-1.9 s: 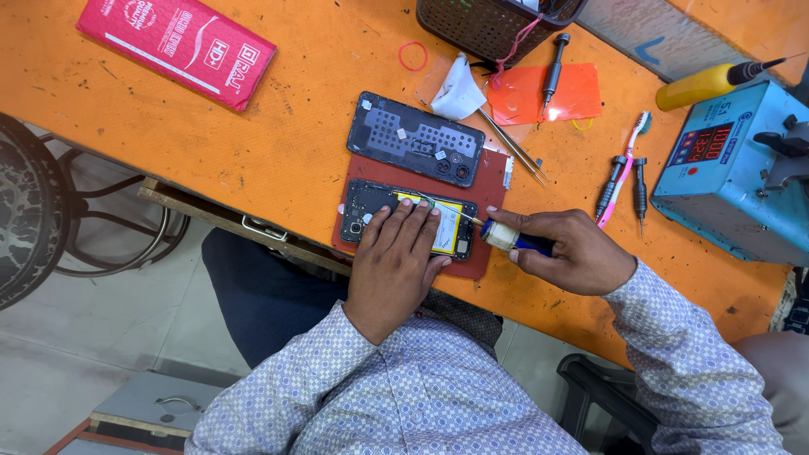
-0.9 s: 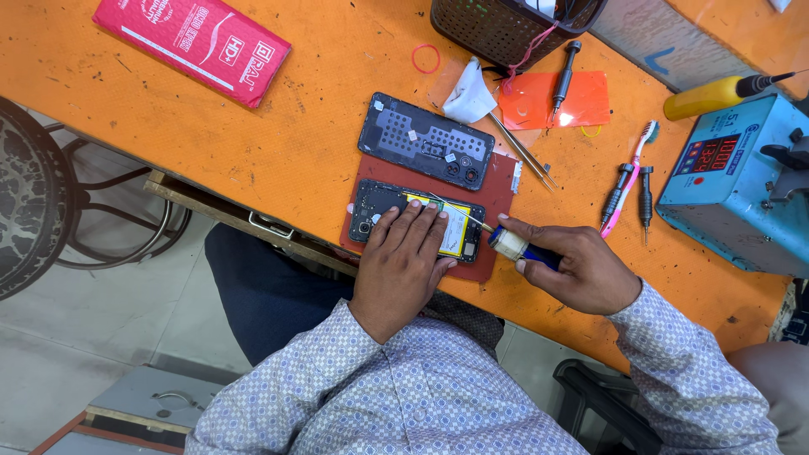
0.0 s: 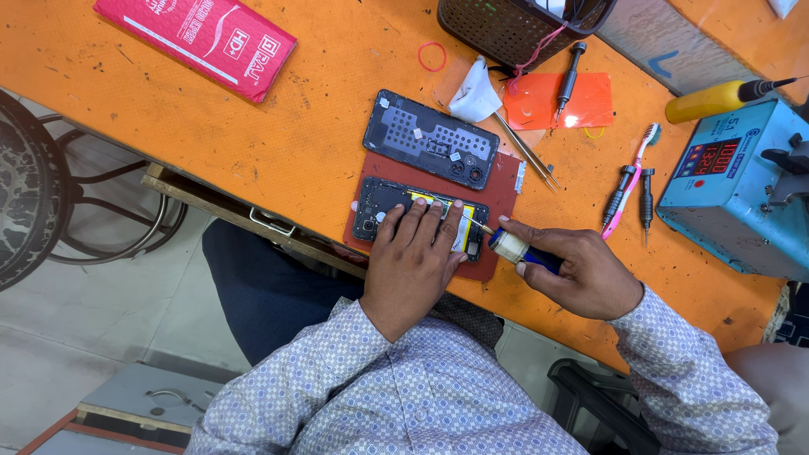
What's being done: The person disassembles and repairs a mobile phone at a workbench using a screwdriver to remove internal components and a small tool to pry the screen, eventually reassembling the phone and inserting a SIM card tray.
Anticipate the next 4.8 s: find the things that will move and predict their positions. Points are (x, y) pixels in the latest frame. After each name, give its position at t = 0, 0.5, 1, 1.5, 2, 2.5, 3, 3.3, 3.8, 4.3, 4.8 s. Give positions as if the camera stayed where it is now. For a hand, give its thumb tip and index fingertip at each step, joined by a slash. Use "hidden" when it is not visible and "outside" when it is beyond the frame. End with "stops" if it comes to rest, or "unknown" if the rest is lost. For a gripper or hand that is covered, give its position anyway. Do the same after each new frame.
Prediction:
blue-handled rotary tool with thin metal shaft: (512, 248) (507, 246) (510, 250) (508, 250) (509, 248) (504, 245) (501, 244) (498, 242) (491, 239) (489, 238) (485, 236)
left hand: (463, 257)/(457, 205) (464, 259)/(453, 205) (463, 258)/(455, 206) (456, 243)/(459, 205) (460, 238)/(470, 208) (456, 239)/(466, 207) (453, 239)/(463, 208) (451, 239)/(461, 208) (446, 236)/(455, 206) (443, 238)/(453, 206) (439, 237)/(449, 203)
right hand: (526, 270)/(505, 222) (523, 269)/(499, 220) (526, 275)/(504, 226) (520, 273)/(500, 220) (525, 273)/(502, 220) (521, 270)/(496, 220) (517, 266)/(493, 217) (514, 264)/(490, 215) (506, 262)/(483, 214) (505, 261)/(481, 213) (503, 259)/(477, 211)

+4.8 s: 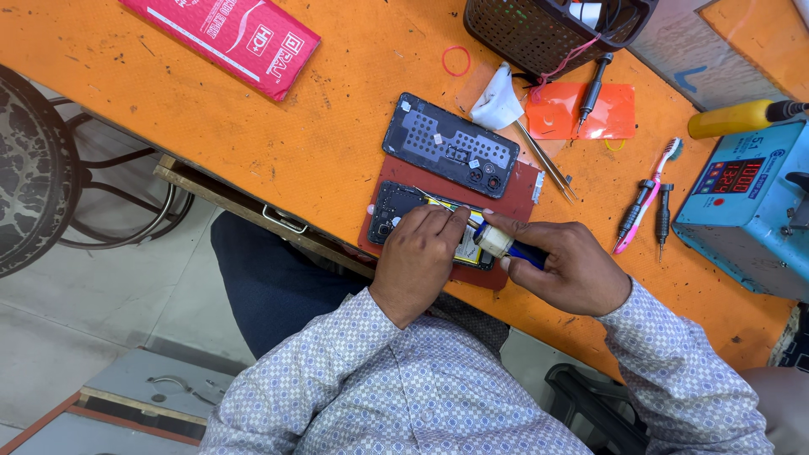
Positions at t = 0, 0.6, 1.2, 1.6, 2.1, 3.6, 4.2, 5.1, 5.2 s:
blue-handled rotary tool with thin metal shaft: (496, 241) (500, 245) (498, 242) (496, 241) (493, 239) (486, 236) (477, 234) (463, 371) (494, 364)
left hand: (448, 240)/(460, 207) (451, 241)/(462, 208) (451, 237)/(460, 206) (450, 236)/(459, 205) (447, 235)/(457, 204) (440, 233)/(453, 201) (432, 233)/(443, 198) (350, 344)/(335, 346) (288, 302)/(280, 304)
right hand: (513, 266)/(489, 216) (518, 270)/(493, 219) (516, 266)/(491, 216) (515, 266)/(489, 213) (512, 264)/(488, 214) (509, 260)/(482, 209) (495, 258)/(469, 206) (494, 390)/(449, 347) (514, 379)/(474, 330)

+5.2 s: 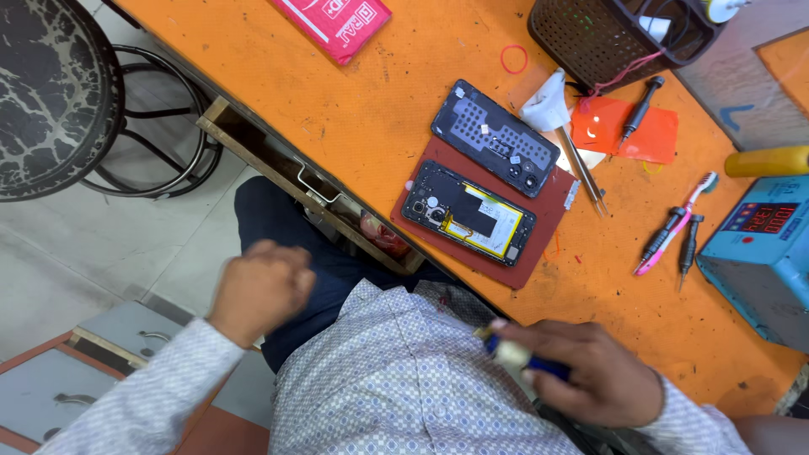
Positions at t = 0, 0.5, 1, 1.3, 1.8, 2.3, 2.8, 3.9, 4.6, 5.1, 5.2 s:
blue-handled rotary tool with thin metal shaft: (512, 355) (483, 251) (482, 257) (479, 265) (488, 266) (503, 265) (516, 268) (530, 275) (530, 278) (513, 272) (510, 270)
left hand: (309, 273)/(301, 274) (395, 236)/(385, 208) (403, 226)/(394, 199) stops
right hand: (531, 373)/(497, 320) (494, 277)/(477, 220) (500, 283)/(472, 224) (497, 292)/(468, 237) (511, 290)/(474, 238) (524, 288)/(489, 240) (540, 291)/(507, 246) (551, 297)/(517, 251) (550, 300)/(522, 254) (533, 294)/(505, 251) (531, 291)/(503, 249)

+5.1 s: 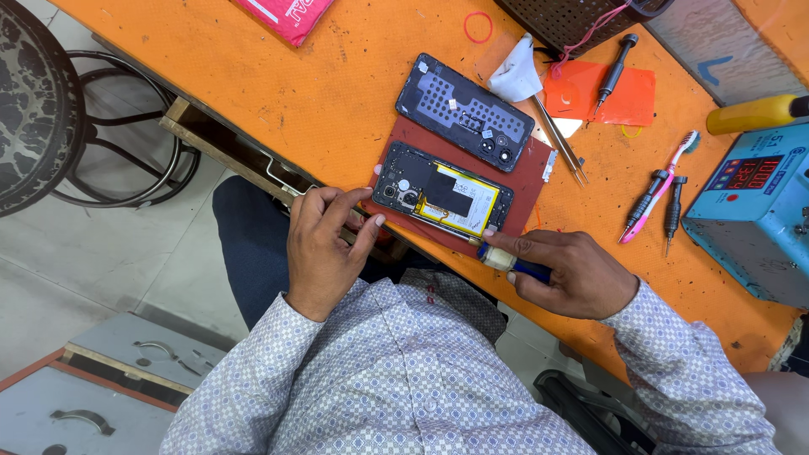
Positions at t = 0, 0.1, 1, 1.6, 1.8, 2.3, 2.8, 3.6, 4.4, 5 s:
blue-handled rotary tool with thin metal shaft: (499, 258) (496, 256) (526, 264) (534, 266) (537, 267) (544, 270) (544, 288) (555, 280) (550, 288) (551, 294)
left hand: (380, 221)/(368, 194) (380, 221)/(368, 195) (378, 220)/(366, 193) (376, 220)/(364, 193) (375, 219)/(363, 192) (374, 221)/(362, 194) (422, 234)/(417, 195) (525, 273)/(544, 240) (524, 270)/(539, 244) (523, 275)/(539, 249)
right hand: (521, 279)/(491, 237) (518, 277)/(488, 235) (549, 286)/(514, 242) (555, 288)/(523, 245) (558, 290)/(527, 248) (565, 291)/(533, 249) (554, 309)/(543, 264) (555, 301)/(561, 257) (551, 309)/(556, 265) (550, 314)/(555, 271)

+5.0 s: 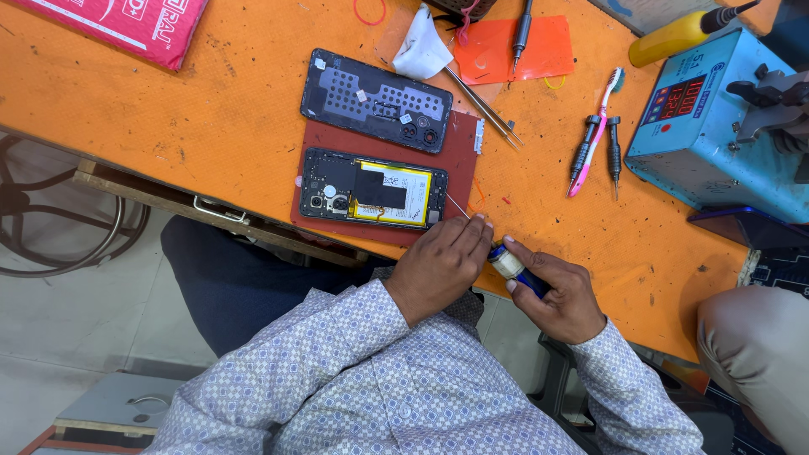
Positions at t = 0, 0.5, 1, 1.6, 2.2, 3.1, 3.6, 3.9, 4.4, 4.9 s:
blue-handled rotary tool with thin metal shaft: (508, 264) (509, 268) (509, 273) (510, 280) (512, 287) (506, 288) (507, 288) (542, 427) (519, 357) (493, 280)
left hand: (475, 252)/(485, 223) (473, 255)/(484, 226) (471, 259)/(482, 231) (471, 263)/(480, 237) (469, 270)/(478, 244) (457, 272)/(467, 243) (456, 276)/(464, 247) (469, 406)/(465, 389) (437, 454)/(431, 437) (351, 303)/(341, 276)
right hand: (511, 284)/(508, 240) (513, 287)/(508, 244) (513, 294)/(509, 249) (516, 300)/(509, 256) (519, 306)/(511, 263) (513, 309)/(502, 263) (516, 310)/(507, 268) (557, 427)/(534, 379) (541, 425)/(499, 385) (516, 297)/(482, 263)

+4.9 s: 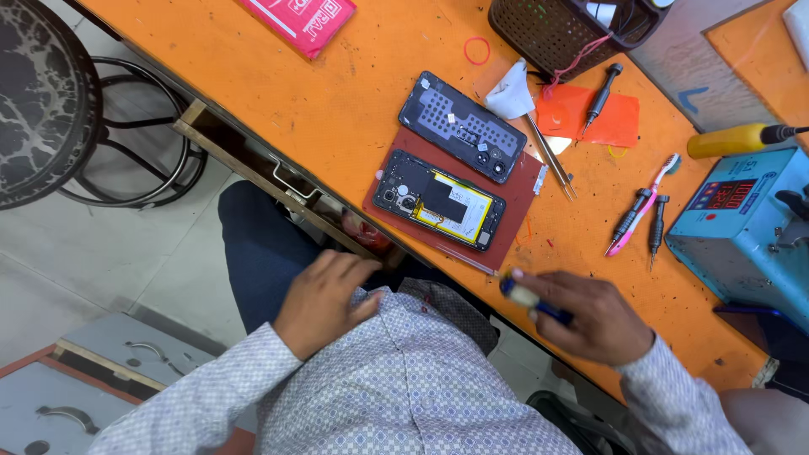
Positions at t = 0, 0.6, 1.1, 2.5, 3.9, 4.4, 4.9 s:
blue-handled rotary tool with thin metal shaft: (522, 296) (504, 247) (514, 247) (514, 247) (540, 284) (531, 283) (511, 278)
left hand: (377, 296)/(372, 268) (452, 250)/(466, 215) (463, 260)/(476, 219) (462, 259)/(474, 219) (479, 284)/(497, 248) (473, 279)/(492, 243) (455, 275)/(474, 237)
right hand: (542, 317)/(516, 277) (526, 265)/(492, 224) (536, 264)/(499, 224) (539, 266)/(500, 225) (558, 310)/(530, 261) (546, 306)/(524, 261) (527, 302)/(504, 254)

